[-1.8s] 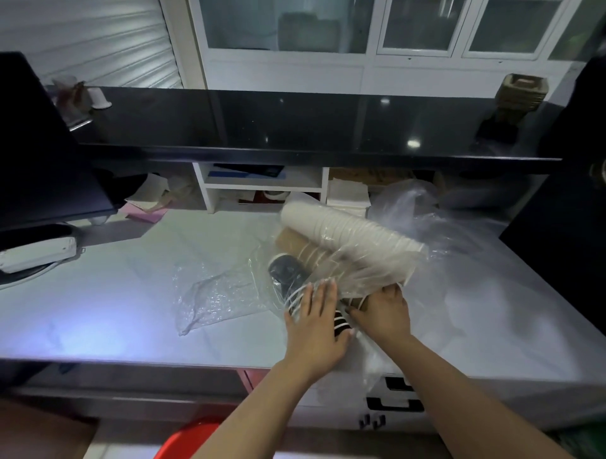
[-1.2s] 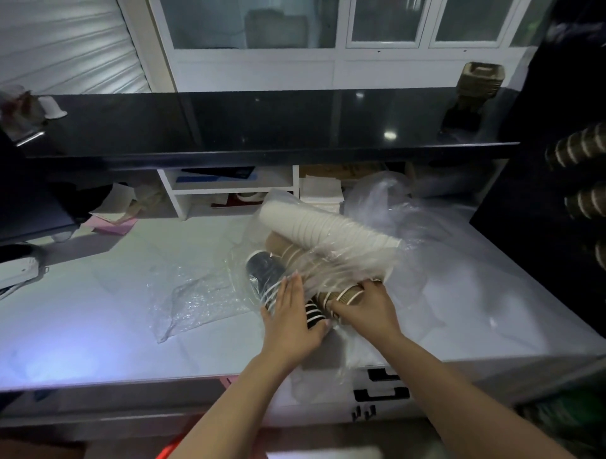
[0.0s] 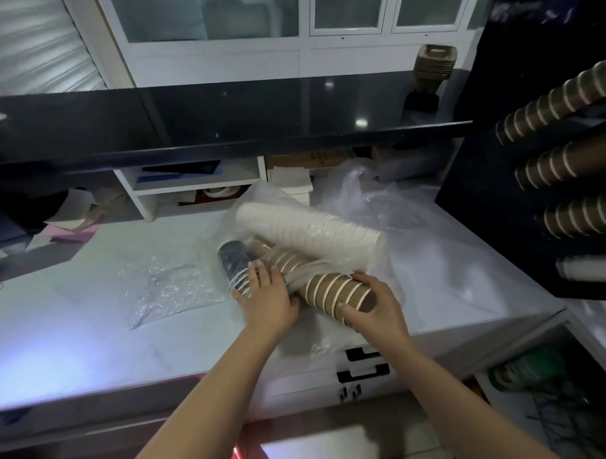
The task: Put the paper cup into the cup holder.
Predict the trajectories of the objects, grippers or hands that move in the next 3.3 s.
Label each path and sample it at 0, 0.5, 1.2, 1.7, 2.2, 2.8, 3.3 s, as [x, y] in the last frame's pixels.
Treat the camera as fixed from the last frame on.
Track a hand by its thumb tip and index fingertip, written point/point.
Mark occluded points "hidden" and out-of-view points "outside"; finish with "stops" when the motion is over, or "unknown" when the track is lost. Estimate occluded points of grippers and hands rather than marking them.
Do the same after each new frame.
tall stack of brown ribbed paper cups: [331, 292] [347, 303] [413, 250] [549, 181] outside outside outside
left hand: [293, 294]/[273, 264] [298, 294]/[275, 263] [312, 206]/[313, 196] [568, 218]/[530, 186] outside outside outside
right hand: [340, 307]/[350, 275] [363, 306]/[374, 290] [470, 258]/[451, 265] [563, 221]/[532, 221] outside outside outside

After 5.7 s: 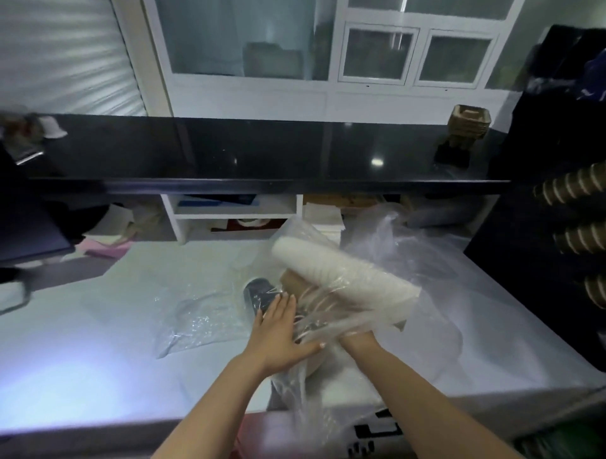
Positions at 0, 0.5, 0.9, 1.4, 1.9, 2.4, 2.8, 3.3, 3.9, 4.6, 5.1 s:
short stack of brown paper cups: hidden hidden hidden [341, 304] [408, 287] [455, 274] [487, 267] [546, 276] outside outside outside
clear plastic bag: [336, 308] [327, 307] [345, 306] [353, 293] [368, 290] stops
left hand: [324, 340]/[291, 290] [317, 336]/[287, 291] [321, 334]/[302, 279] [333, 280]/[331, 263] [397, 250]/[392, 233] [474, 241]/[445, 234] [548, 249]/[494, 228] outside outside outside outside

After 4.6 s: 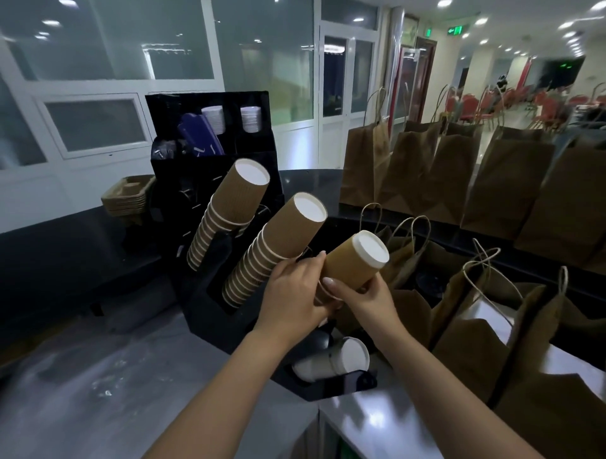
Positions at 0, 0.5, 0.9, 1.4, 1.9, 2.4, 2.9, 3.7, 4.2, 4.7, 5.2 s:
left hand: [339, 300]/[323, 252] [326, 309]/[307, 264] [319, 313]/[307, 265] [247, 373]/[252, 340] outside outside outside outside outside outside outside
right hand: [326, 284]/[343, 260] [321, 289]/[338, 264] [325, 293]/[349, 267] [306, 327]/[316, 325] outside outside outside outside unknown

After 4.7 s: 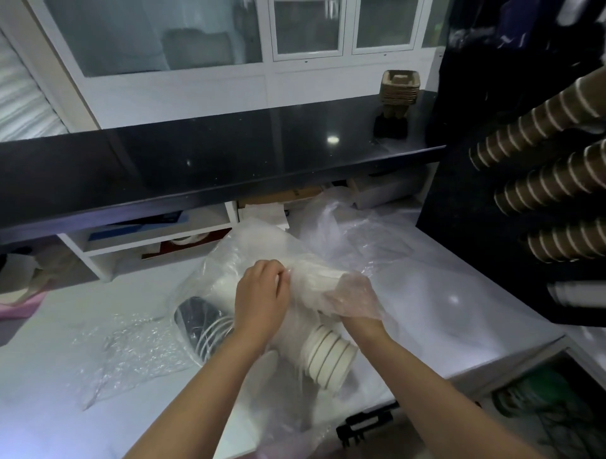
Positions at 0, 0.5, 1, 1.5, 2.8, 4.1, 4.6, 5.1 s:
stack of white paper cups: [308, 282] [325, 291] [338, 320] [359, 323] [379, 266] outside outside outside
clear plastic bag: [279, 312] [279, 308] [274, 311] [271, 309] [249, 279] stops
left hand: [285, 270]/[284, 280] [303, 264]/[300, 274] [295, 256]/[294, 261] [290, 252]/[292, 251] [297, 235]/[308, 232] outside outside outside
right hand: [327, 287]/[338, 286] [336, 299]/[344, 295] [367, 343]/[375, 326] [418, 353]/[414, 334] [471, 299]/[456, 285] outside outside outside

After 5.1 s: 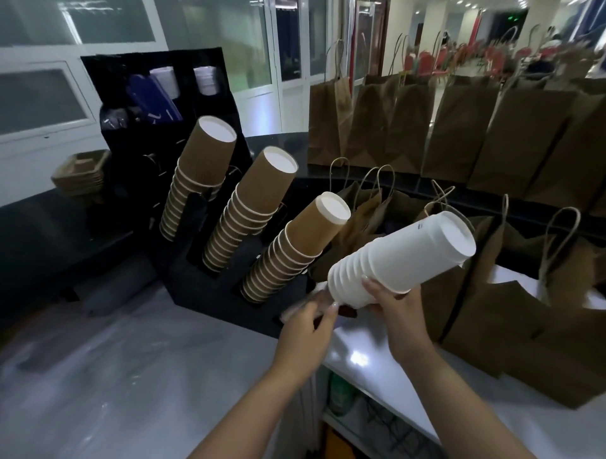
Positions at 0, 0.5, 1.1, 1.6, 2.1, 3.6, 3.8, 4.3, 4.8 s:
stack of white paper cups: [400, 260] [397, 252] [406, 258] [404, 256] [374, 256] [346, 278] stops
left hand: [335, 303]/[335, 296] [347, 295]/[334, 277] [333, 307]/[325, 282] [336, 305]/[324, 279] [324, 306]/[326, 298] [323, 320]/[308, 302] [320, 319]/[307, 301] [315, 323]/[300, 301] [326, 333]/[312, 318]
right hand: [361, 284]/[384, 250] [365, 274]/[380, 244] [374, 280]/[390, 250] [374, 280]/[386, 249] [349, 280]/[361, 250] [331, 297]/[347, 267] [332, 293]/[347, 263] [335, 290]/[348, 263] [342, 295]/[355, 267]

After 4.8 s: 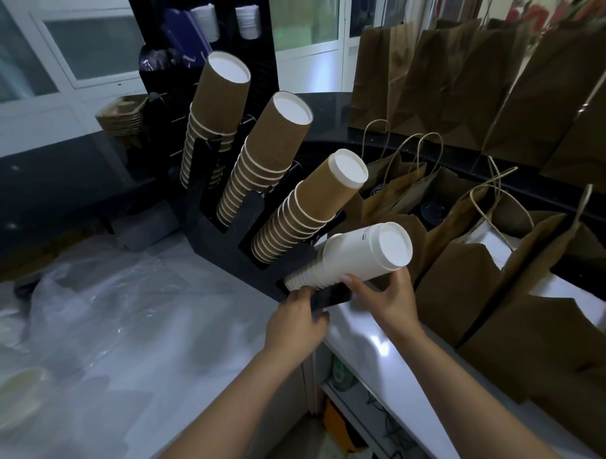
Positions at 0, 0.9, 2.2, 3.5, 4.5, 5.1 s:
stack of white paper cups: [358, 256] [334, 272] [296, 331] [280, 332] [280, 332] hidden
left hand: [324, 310]/[314, 291] [306, 321]/[299, 303] [261, 309]/[273, 298] [214, 295]/[250, 295] [218, 284]/[256, 287] unknown
right hand: [344, 274]/[370, 246] [314, 306]/[335, 277] [300, 342]/[281, 305] [278, 288]/[270, 264] [264, 262]/[254, 269] unknown

